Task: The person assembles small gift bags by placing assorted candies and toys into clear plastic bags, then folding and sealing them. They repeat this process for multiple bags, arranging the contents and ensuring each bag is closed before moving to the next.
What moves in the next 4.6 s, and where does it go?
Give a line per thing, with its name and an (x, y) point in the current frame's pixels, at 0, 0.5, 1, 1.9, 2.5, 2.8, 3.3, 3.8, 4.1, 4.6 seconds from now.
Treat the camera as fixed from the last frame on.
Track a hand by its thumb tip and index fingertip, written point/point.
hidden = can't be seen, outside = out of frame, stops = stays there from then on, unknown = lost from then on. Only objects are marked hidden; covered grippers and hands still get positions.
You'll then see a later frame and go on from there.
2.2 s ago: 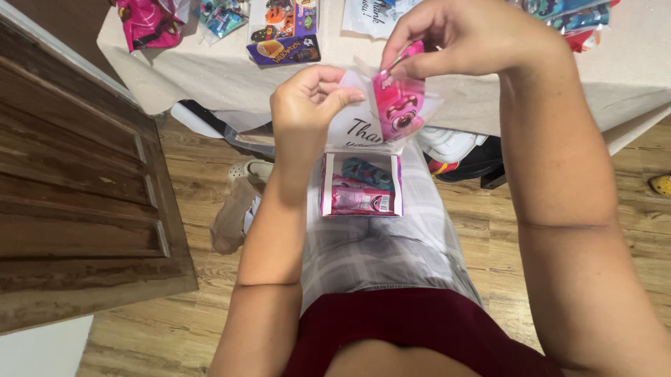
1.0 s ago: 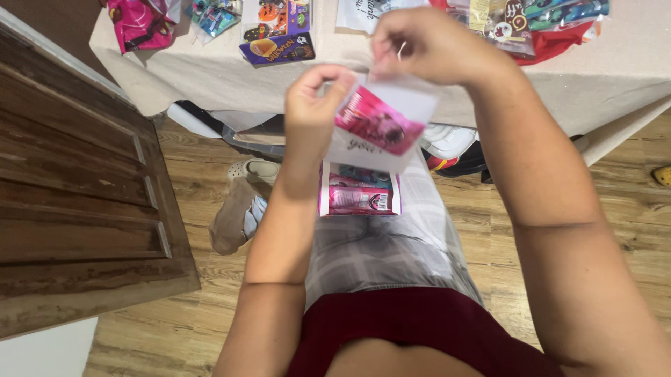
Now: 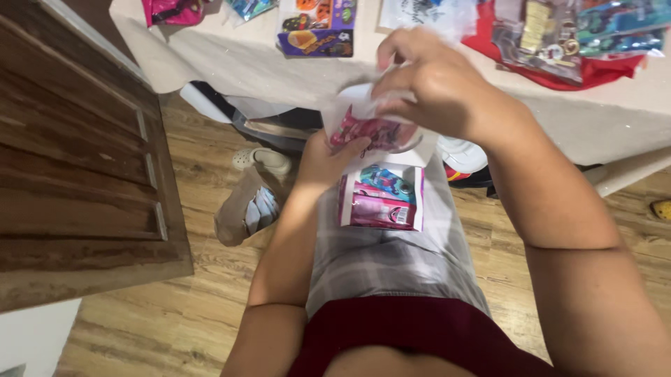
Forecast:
clear 'Thank you' gift bag: (372, 128) (369, 105) (342, 105) (292, 81) (328, 66) (334, 79) (363, 87) (372, 91) (353, 70) (370, 79)
pink candy packet: (372, 134) (367, 117) (350, 120) (299, 95) (330, 80) (333, 93) (362, 102) (373, 110) (360, 89) (368, 99)
orange pumpkin lollipop: hidden hidden hidden outside (297, 35) (331, 43) (382, 66) (378, 79) (328, 20) (353, 73)
left hand: (366, 142)/(364, 127) (373, 125)/(370, 112) (331, 115)/(336, 104) (282, 102)/(282, 93) (321, 89)/(318, 71) (318, 100)/(320, 89) (339, 105)/(344, 86) (352, 113)/(353, 91) (337, 100)/(333, 78) (354, 98)/(346, 65)
right hand: (384, 115)/(380, 99) (383, 102)/(362, 87) (345, 81)/(331, 67) outside (319, 16)/(297, 9) (346, 24)/(332, 25) (365, 36)/(358, 29) (355, 46)/(348, 49) outside (378, 72)/(361, 46)

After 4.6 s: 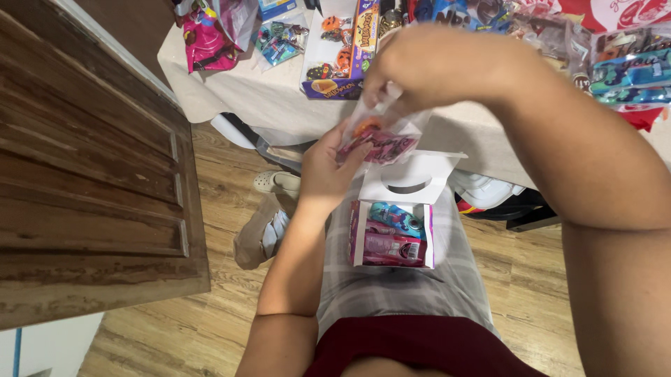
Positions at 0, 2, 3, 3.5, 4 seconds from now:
clear 'Thank you' gift bag: (384, 131) (361, 134) (392, 133) (399, 137) (397, 134)
pink candy packet: (382, 147) (370, 152) (397, 152) stops
orange pumpkin lollipop: (367, 128) (334, 131) (367, 129) (376, 131) (373, 129)
large blue Nips candy bag: (461, 13) (447, 18) (457, 9) (457, 6) (455, 2)
left hand: (369, 146)/(362, 116) (339, 141)/(344, 128) (374, 142)/(378, 128) (385, 142)/(387, 131) (382, 141)/(385, 129)
right hand: (390, 128)/(376, 104) (474, 19)/(475, 14) outside unknown

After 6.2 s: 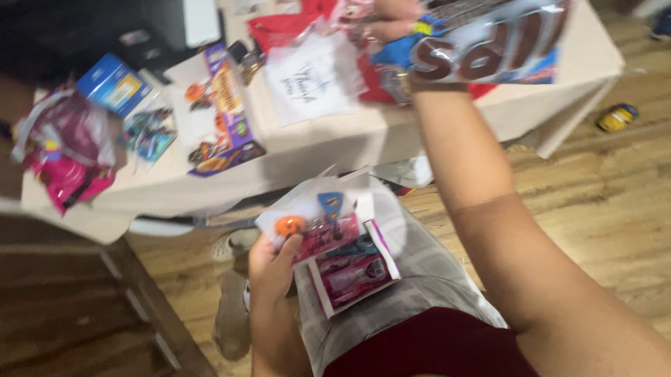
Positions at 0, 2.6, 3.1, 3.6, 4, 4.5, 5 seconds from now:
clear 'Thank you' gift bag: (312, 217) (308, 197) (318, 193) (330, 219) (359, 276) (349, 270) (352, 251)
pink candy packet: (327, 237) (322, 215) (327, 210) (342, 239) (376, 276) (370, 289) (366, 278)
orange pumpkin lollipop: (290, 226) (285, 204) (299, 202) (312, 226) (331, 262) (331, 283) (326, 270)
small blue triangular candy packet: (330, 204) (325, 178) (333, 176) (357, 212) (389, 255) (380, 264) (385, 234)
large blue Nips candy bag: (477, 50) (294, 60) stops
brown and cream coffee candy: hidden hidden hidden (335, 229) (374, 280) (360, 256) (359, 242)
left hand: (297, 239)/(295, 223) (296, 214)/(294, 200) (311, 214)/(308, 196) (323, 241)/(318, 222) (341, 278)/(334, 249) (314, 266)/(323, 242) (299, 259)/(311, 241)
right hand: outside (357, 29)/(357, 19) unknown

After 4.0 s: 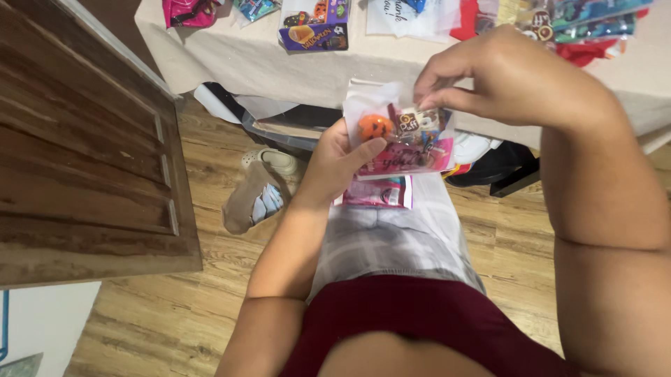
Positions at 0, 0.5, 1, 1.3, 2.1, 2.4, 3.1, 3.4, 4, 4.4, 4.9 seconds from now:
clear 'Thank you' gift bag: (398, 134) (390, 134) (397, 126) (361, 115) (410, 117) (408, 157) (419, 149) (419, 153) (418, 163) (421, 168) (416, 153)
pink candy packet: (407, 157) (399, 159) (397, 156) (367, 141) hidden hidden hidden hidden hidden (422, 188) (418, 182)
orange pumpkin lollipop: (375, 128) (369, 139) (367, 134) (335, 116) hidden hidden hidden hidden hidden hidden hidden
small blue triangular candy packet: (428, 140) (419, 139) (434, 120) (396, 105) (392, 129) (401, 162) (404, 168) (405, 170) (406, 174) (407, 176) (392, 156)
brown and cream coffee candy: (417, 121) (405, 125) (407, 119) (373, 103) hidden hidden hidden hidden hidden hidden hidden
left hand: (378, 142)/(381, 121) (362, 117)/(377, 106) (352, 108)/(366, 103) (317, 80)/(335, 77) (370, 110)/(386, 96) (391, 126)/(401, 107) (401, 144)/(413, 117) (402, 144)/(413, 120) (410, 151)/(420, 130) (400, 151)/(413, 130) (375, 120)/(392, 106)
right hand: (426, 109)/(419, 97) (408, 108)/(407, 77) (444, 83)/(446, 79) (465, 64)/(461, 59) (425, 123)/(421, 109) (418, 130)/(416, 122) (470, 87)/(467, 93) (438, 131)/(449, 114) (422, 133)/(430, 122) (541, 67)/(539, 77) (500, 128)/(491, 114)

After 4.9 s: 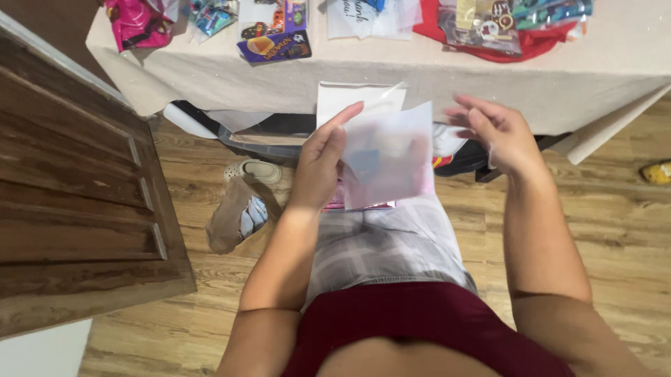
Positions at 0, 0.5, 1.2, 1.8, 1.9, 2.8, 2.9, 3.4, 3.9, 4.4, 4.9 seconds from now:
clear 'Thank you' gift bag: (388, 157) (394, 160) (386, 159) (365, 151) (363, 148) (330, 119) (342, 118) outside outside outside outside
pink candy packet: (393, 186) (400, 189) (391, 185) (369, 171) (365, 168) (343, 145) (352, 146) (485, 19) outside outside outside
orange pumpkin lollipop: hidden hidden hidden hidden hidden (306, 119) (320, 118) hidden hidden hidden hidden
small blue triangular candy packet: (364, 163) (368, 163) (363, 165) (344, 152) (344, 145) (356, 107) (371, 107) hidden hidden hidden hidden
left hand: (342, 129)/(358, 111) (353, 130)/(364, 113) (357, 140)/(355, 138) (339, 131)/(339, 125) (329, 123)/(331, 115) (322, 138)/(303, 111) (333, 135)/(316, 106) (348, 123)/(345, 95) (289, 125)/(289, 114) (333, 158)/(341, 156) (252, 87)/(258, 85)
right hand: (472, 119)/(462, 105) (438, 121)/(430, 111) (451, 126)/(433, 127) (405, 144)/(406, 138) (407, 135)/(407, 133) (443, 161)/(449, 148) (441, 155)/(444, 133) (523, 4)/outside outside (411, 0)/outside (337, 19)/(322, 13)

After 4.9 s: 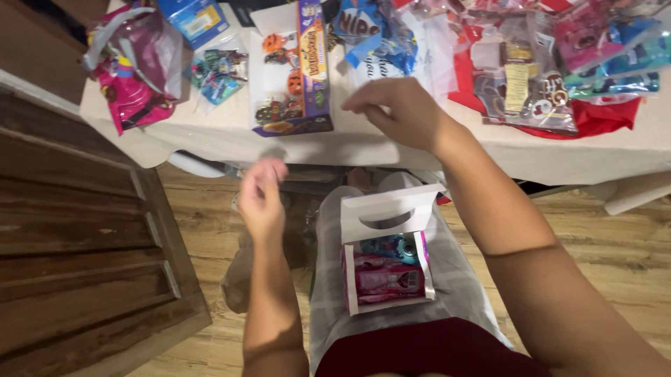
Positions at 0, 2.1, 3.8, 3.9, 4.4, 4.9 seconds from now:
clear 'Thank you' gift bag: hidden (470, 41) (400, 264) (373, 263) (311, 241) (251, 230)
left hand: (272, 171)/(277, 165) (355, 219)/(361, 210) (407, 301)/(373, 255) (342, 267)/(334, 246) (297, 240)/(290, 230) (237, 242)/(230, 234)
right hand: (370, 111)/(353, 105) (516, 29)/(512, 29) (439, 334)/(399, 269) (424, 297)/(388, 268) (404, 84)/(405, 85) (385, 269)/(385, 261)

